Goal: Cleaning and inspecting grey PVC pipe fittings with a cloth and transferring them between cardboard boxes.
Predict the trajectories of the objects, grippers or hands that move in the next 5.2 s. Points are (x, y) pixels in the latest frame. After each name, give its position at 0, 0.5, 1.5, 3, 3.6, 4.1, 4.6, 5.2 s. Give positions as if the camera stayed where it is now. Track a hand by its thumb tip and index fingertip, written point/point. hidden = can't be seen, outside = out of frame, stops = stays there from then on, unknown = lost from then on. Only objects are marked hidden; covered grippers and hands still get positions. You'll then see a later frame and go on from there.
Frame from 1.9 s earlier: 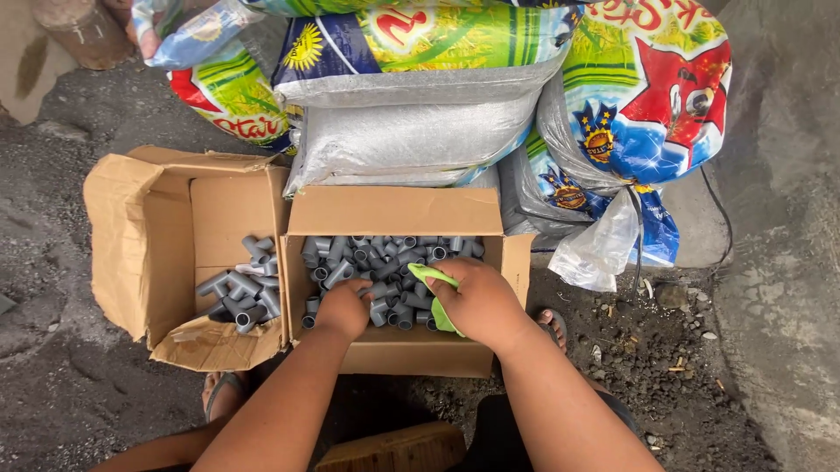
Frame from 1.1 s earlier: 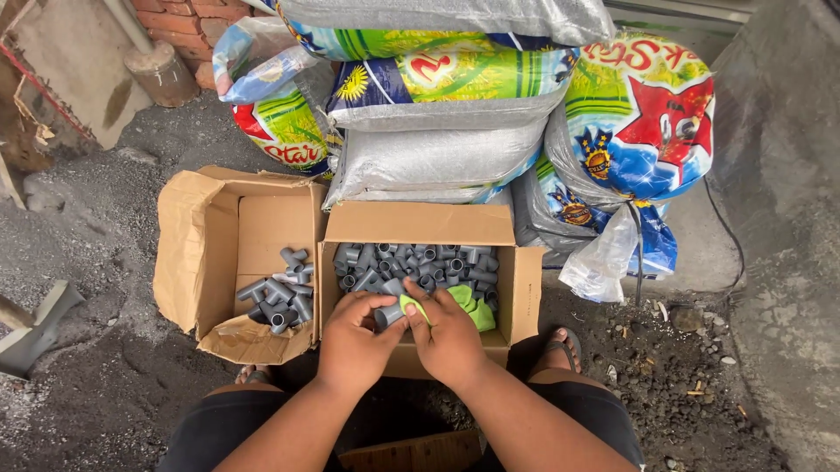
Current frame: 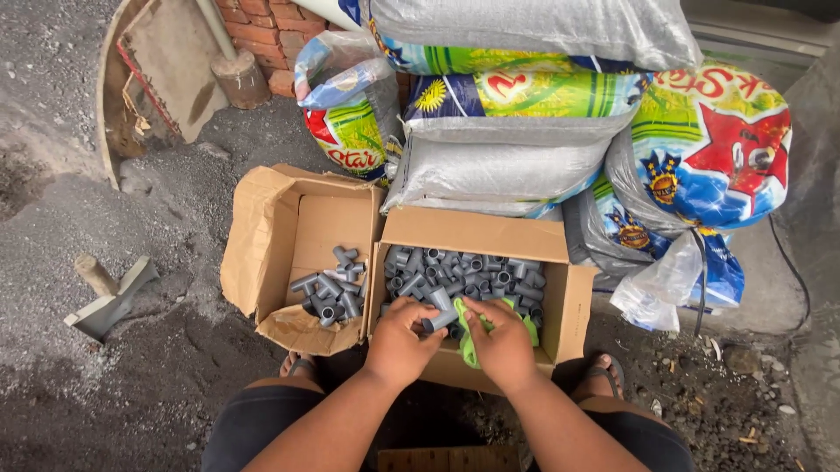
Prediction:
green cloth: (480, 328) (472, 318) (474, 290) (506, 286) (480, 290) (469, 287) (468, 298) (503, 302)
grey PVC tee fitting: (441, 313) (443, 302) (444, 270) (432, 273) (451, 269) (442, 278) (445, 270) (447, 269)
left hand: (445, 332)/(438, 316) (440, 304)/(445, 294) (447, 279)/(434, 263) (431, 280)/(416, 275) (427, 271)/(431, 267) (430, 271)/(431, 268) (443, 281)/(438, 271) (439, 290)/(449, 275)
right hand: (469, 315)/(465, 299) (461, 294)/(453, 285) (475, 264)/(471, 249) (461, 277)/(451, 247) (457, 282)/(447, 266) (463, 273)/(460, 253) (474, 271)/(466, 252) (451, 309)/(449, 266)

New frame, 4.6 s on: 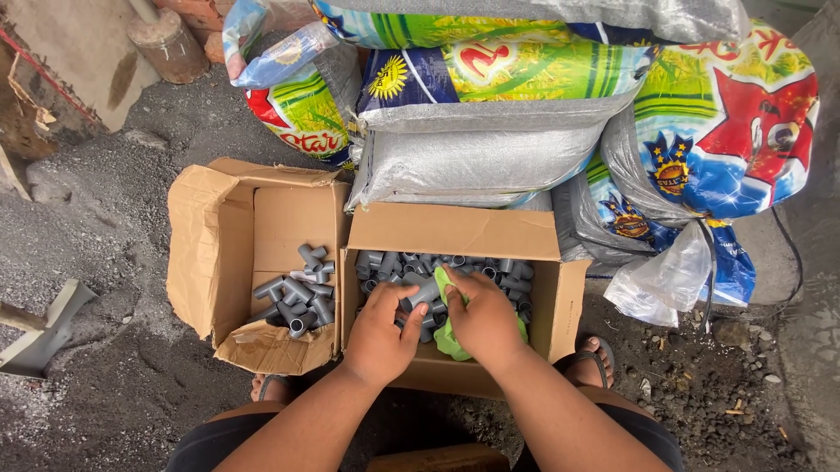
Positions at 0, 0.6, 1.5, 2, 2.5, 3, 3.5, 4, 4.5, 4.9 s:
green cloth: (449, 321) (489, 321) (445, 318) (506, 323) (438, 319) (447, 320) (492, 320) stops
left hand: (419, 305)/(414, 292) (416, 314)/(426, 296) (422, 314)/(426, 288) (437, 316)/(416, 272) (416, 302)/(411, 282) (429, 305)/(423, 272) (410, 297)/(412, 280) (425, 307)/(422, 283) (422, 303)/(419, 283) (422, 300)/(419, 283)
right hand: (455, 290)/(445, 266) (431, 332)/(427, 280) (442, 292)/(450, 270) (450, 283)/(433, 277) (441, 298)/(444, 255) (446, 291)/(455, 288) (418, 339)/(424, 282) (427, 344)/(437, 281) (420, 358)/(438, 286) (417, 363)/(435, 286)

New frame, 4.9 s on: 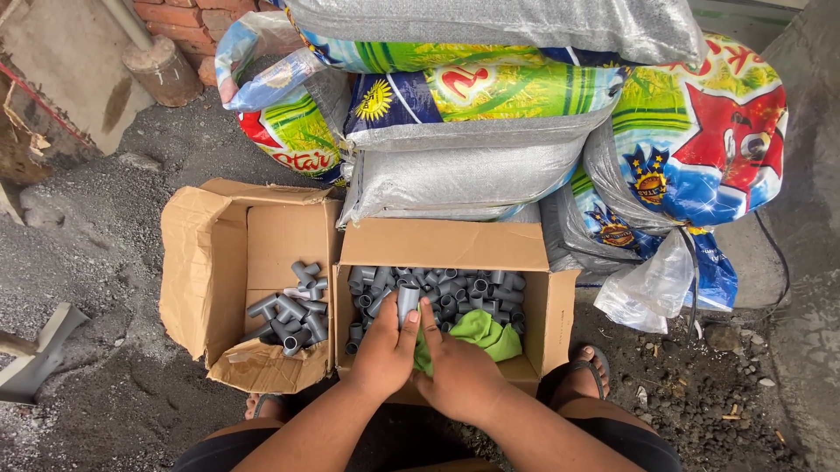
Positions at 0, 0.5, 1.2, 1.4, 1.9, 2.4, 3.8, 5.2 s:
green cloth: (480, 334) (482, 333) (479, 335) (477, 335) (476, 331) (476, 331) (476, 328) (450, 320)
grey PVC tee fitting: (408, 304) (417, 302) (411, 306) (408, 308) (403, 307) (398, 317) (409, 324) (402, 333)
left hand: (413, 313)/(410, 296) (415, 317)/(414, 292) (406, 308)/(419, 301) (409, 311)/(413, 303) (396, 305)/(413, 318) (391, 301)/(407, 316) (395, 305)/(405, 323) (394, 305)/(399, 330)
right hand: (410, 377)/(426, 299) (414, 357)/(437, 290) (406, 372)/(422, 294) (396, 377)/(421, 303) (400, 371)/(406, 298) (401, 373)/(405, 302) (413, 354)/(412, 290) (412, 357)/(408, 296)

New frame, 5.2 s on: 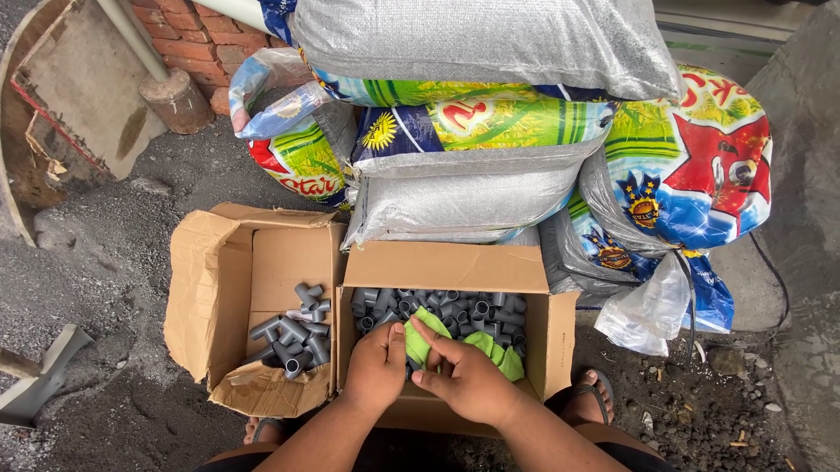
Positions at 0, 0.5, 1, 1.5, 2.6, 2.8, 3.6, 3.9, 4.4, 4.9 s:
green cloth: (453, 341) (467, 346) (474, 349) (430, 348) (481, 352) (440, 360) (435, 357) (438, 355) (448, 364) (481, 352)
grey PVC tee fitting: (406, 354) (406, 351) (410, 356) (415, 361) (420, 330) (421, 328) (420, 327) (421, 330) (427, 341) (424, 345)
left hand: (397, 327)/(402, 351) (401, 325)/(407, 346) (409, 334)/(415, 351) (410, 334)/(410, 354) (420, 337)/(419, 321) (424, 342)/(419, 317) (421, 340)/(429, 328) (424, 343)/(427, 314) (437, 362)/(425, 320) (428, 360)/(429, 320)
right hand: (415, 378)/(411, 317) (413, 370)/(411, 322) (420, 358)/(409, 343) (427, 347)/(424, 331) (426, 362)/(429, 368) (441, 343)/(436, 336) (434, 341)/(431, 335) (445, 341)/(440, 340) (449, 328)/(448, 318) (427, 354)/(424, 334)

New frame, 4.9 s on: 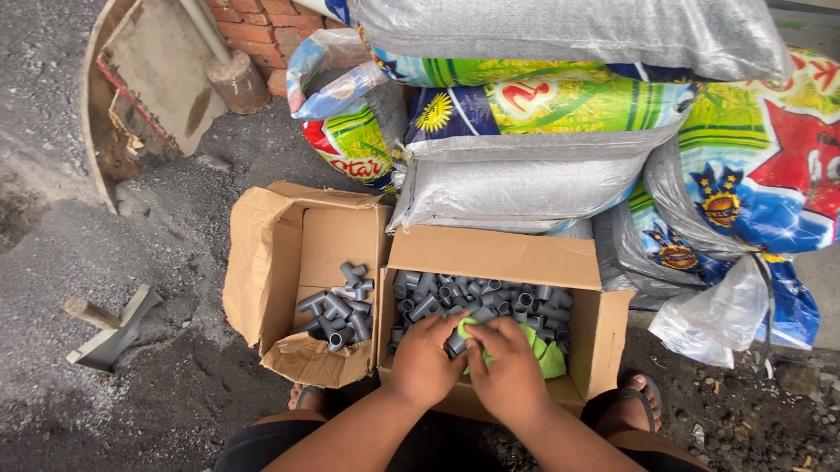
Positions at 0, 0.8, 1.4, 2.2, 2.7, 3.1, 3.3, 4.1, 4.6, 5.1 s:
green cloth: (525, 345) (528, 343) (482, 347) (476, 352) (482, 351) (480, 356) (486, 356) (535, 347) (520, 348) (527, 348)
grey PVC tee fitting: (466, 333) (444, 335) (458, 323) (459, 341) (456, 322) (462, 328) (459, 328) (451, 327) (435, 312) (460, 319)
left hand: (469, 348)/(472, 308) (455, 337)/(455, 322) (464, 334)/(454, 323) (451, 351)/(462, 340) (472, 333)/(465, 318) (473, 340)/(467, 298) (471, 338)/(467, 311) (461, 321)/(454, 304) (448, 310)/(440, 303) (470, 333)/(463, 315)
right hand: (469, 342)/(467, 322) (462, 341)/(457, 329) (483, 323)/(480, 316) (476, 327)/(474, 325) (484, 314)/(479, 328) (482, 324)/(474, 313) (479, 322)/(466, 319) (469, 331)/(462, 313) (443, 371)/(459, 313) (460, 353)/(455, 335)

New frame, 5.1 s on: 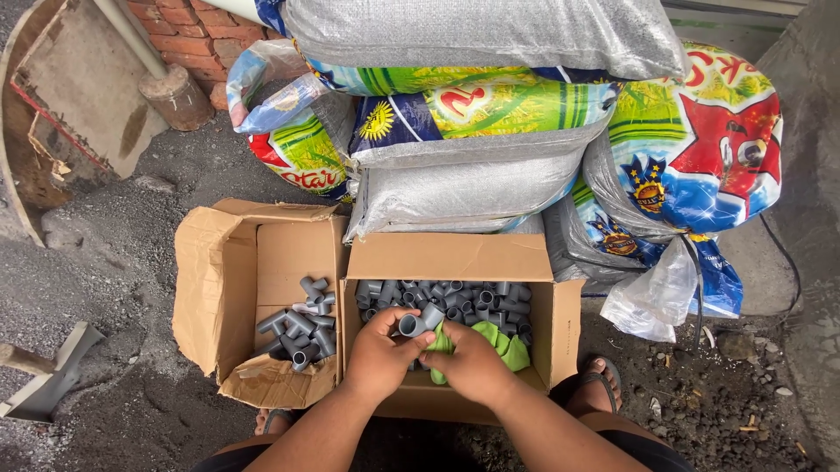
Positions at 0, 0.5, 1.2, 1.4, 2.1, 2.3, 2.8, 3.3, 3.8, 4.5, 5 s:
green cloth: (486, 344) (484, 343) (483, 346) (484, 344) (441, 348) (455, 344) (437, 347) (488, 344) (437, 353) (441, 351) (459, 344)
left hand: (431, 335)/(423, 318) (427, 332)/(414, 318) (424, 335)/(412, 317) (425, 337)/(415, 318) (414, 325)/(402, 308) (414, 326)/(402, 304) (422, 326)/(408, 305) (421, 322)/(402, 328) (408, 313)/(421, 307) (419, 320)/(433, 334) (419, 323)/(416, 354)
right hand: (422, 356)/(416, 339) (418, 374)/(414, 351) (416, 370)/(415, 338) (417, 364)/(414, 330) (429, 327)/(423, 314) (425, 333)/(424, 320) (438, 320)/(437, 312) (429, 336)/(427, 326) (435, 329)/(435, 320) (436, 335)/(436, 328) (434, 340)/(431, 338)

